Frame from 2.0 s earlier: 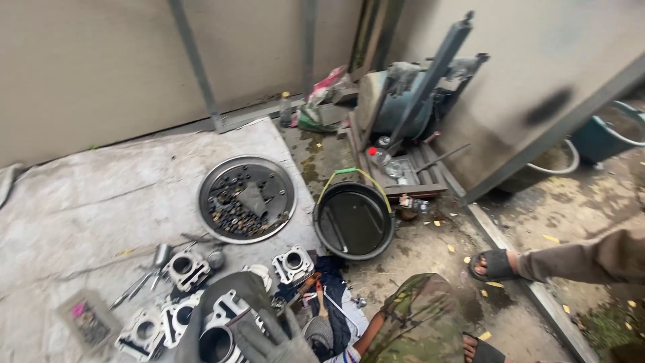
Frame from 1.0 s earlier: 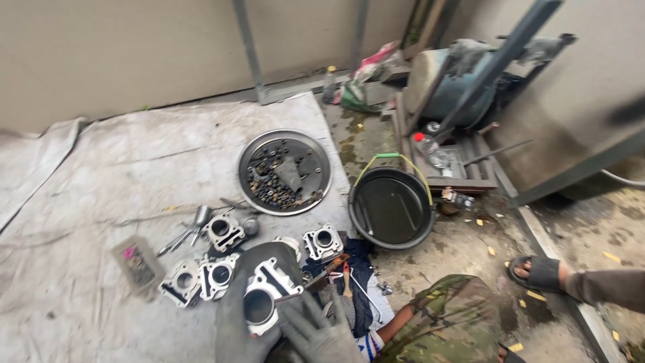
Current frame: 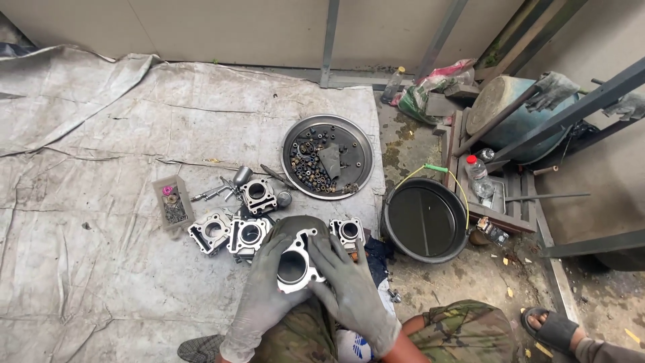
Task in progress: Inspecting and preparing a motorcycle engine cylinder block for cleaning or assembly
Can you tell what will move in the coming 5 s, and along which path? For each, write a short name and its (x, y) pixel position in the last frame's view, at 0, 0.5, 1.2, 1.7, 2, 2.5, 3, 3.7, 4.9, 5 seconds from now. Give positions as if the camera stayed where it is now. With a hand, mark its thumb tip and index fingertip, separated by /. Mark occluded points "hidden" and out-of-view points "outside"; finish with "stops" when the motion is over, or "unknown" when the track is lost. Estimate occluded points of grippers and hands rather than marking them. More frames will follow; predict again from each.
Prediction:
small dark sandpaper piece: (321, 257) (319, 259) (317, 248) (316, 239) (319, 249) (317, 230) (317, 229) hidden (346, 272) (365, 277)
right hand: (308, 282)/(306, 243) (327, 291)/(319, 264) (318, 292)/(323, 254) (307, 282)/(313, 243) (311, 294)/(315, 252) (324, 253)/(318, 230) (314, 252)/(314, 224) (298, 303)/(304, 259) (342, 287)/(343, 282) (351, 278)/(353, 268)

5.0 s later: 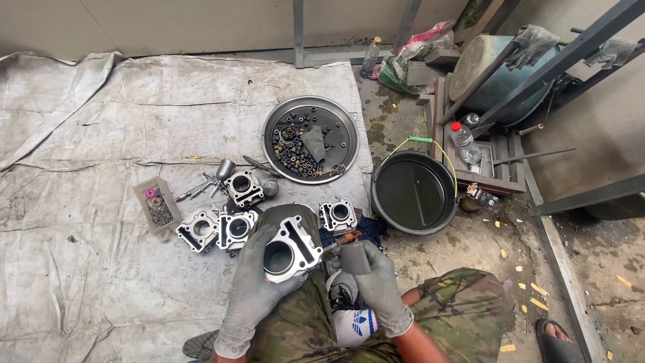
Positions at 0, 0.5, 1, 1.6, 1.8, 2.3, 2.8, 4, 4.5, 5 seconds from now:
small dark sandpaper piece: (354, 258) (319, 253) (311, 240) (314, 256) (306, 235) (296, 237) (302, 249) (296, 213) (298, 231) (302, 228)
right hand: (340, 260)/(341, 251) (322, 243)/(315, 241) (310, 241)/(311, 239) (311, 258)/(310, 255) (300, 239)/(300, 242) (292, 242)/(299, 240) (297, 246)/(298, 244) (290, 218)/(290, 222) (293, 228)/(289, 226) (297, 228)/(299, 227)

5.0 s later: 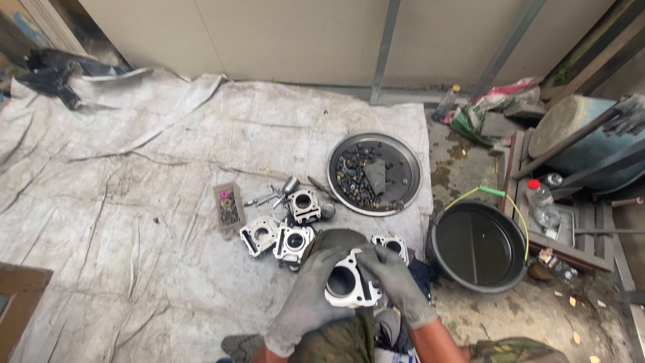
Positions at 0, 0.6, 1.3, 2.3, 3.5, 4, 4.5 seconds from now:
small dark sandpaper piece: (362, 256) (359, 252) (370, 275) (364, 285) (365, 281) (368, 276) (373, 291)
right hand: (358, 254)/(359, 254) (356, 248)/(351, 246) (366, 269)/(367, 254) (369, 280)/(373, 263) (370, 275)/(368, 264) (370, 270)/(374, 252) (378, 275)/(379, 255)

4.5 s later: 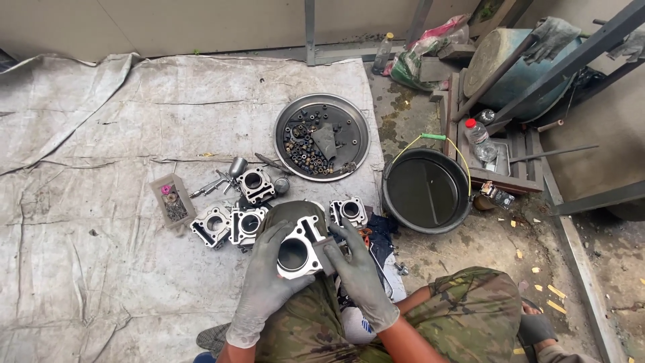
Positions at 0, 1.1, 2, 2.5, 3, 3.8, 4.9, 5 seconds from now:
silver engine cylinder block: (300, 249) (296, 246) (298, 246) (298, 246) (296, 246) (301, 247) (287, 266) (281, 264)
small dark sandpaper piece: (326, 255) (328, 247) (313, 241) (311, 247) (301, 229) (307, 227) hidden hidden
left hand: (313, 276)/(293, 226) (310, 273)/(288, 225) (313, 273)/(291, 225) (312, 270)/(290, 225) (310, 273)/(290, 222) (311, 273)/(293, 224) (306, 275)/(249, 244) (301, 268)/(253, 234)
right hand: (326, 239)/(328, 219) (331, 261)/(325, 243) (326, 256)/(319, 248) (305, 285)/(304, 250) (296, 274)/(296, 232) (294, 275)/(305, 232) (315, 264)/(317, 240) (313, 279)/(315, 250)

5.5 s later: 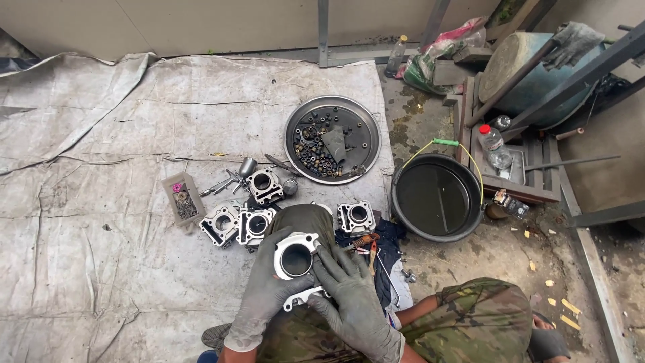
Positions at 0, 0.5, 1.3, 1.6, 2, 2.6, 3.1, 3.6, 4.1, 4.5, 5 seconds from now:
left hand: (316, 278)/(291, 231) (319, 282)/(287, 221) (322, 284)/(288, 221) (321, 283)/(287, 219) (320, 280)/(291, 224) (320, 284)/(294, 224) (316, 264)/(297, 227) (301, 252)/(297, 230) stops
right hand: (308, 293)/(310, 254) (301, 288)/(309, 240) (307, 300)/(313, 259) (302, 287)/(309, 238) (307, 289)/(311, 245) (307, 297)/(314, 250) (309, 289)/(316, 243) (313, 307)/(317, 264) (310, 296)/(319, 248) (308, 308)/(319, 258) (310, 281)/(316, 235)

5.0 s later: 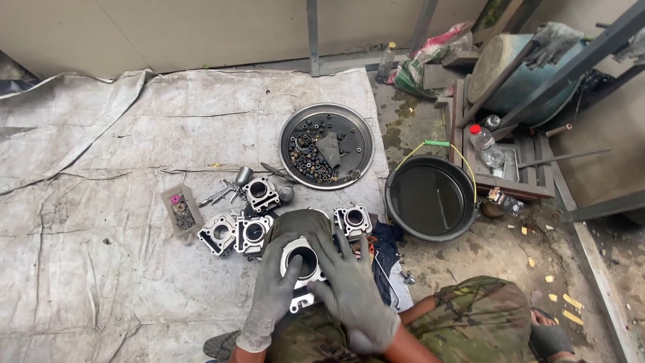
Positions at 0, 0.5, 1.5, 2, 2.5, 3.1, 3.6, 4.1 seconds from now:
small dark sandpaper piece: hidden (306, 232) (317, 247) (317, 243) hidden hidden hidden (346, 259)
right hand: (304, 285)/(309, 239) (300, 276)/(303, 230) (304, 295)/(310, 248) (313, 284)/(314, 249) (313, 293)/(315, 256) (312, 291)/(318, 255) (322, 276)/(323, 255) (343, 265)/(338, 250)

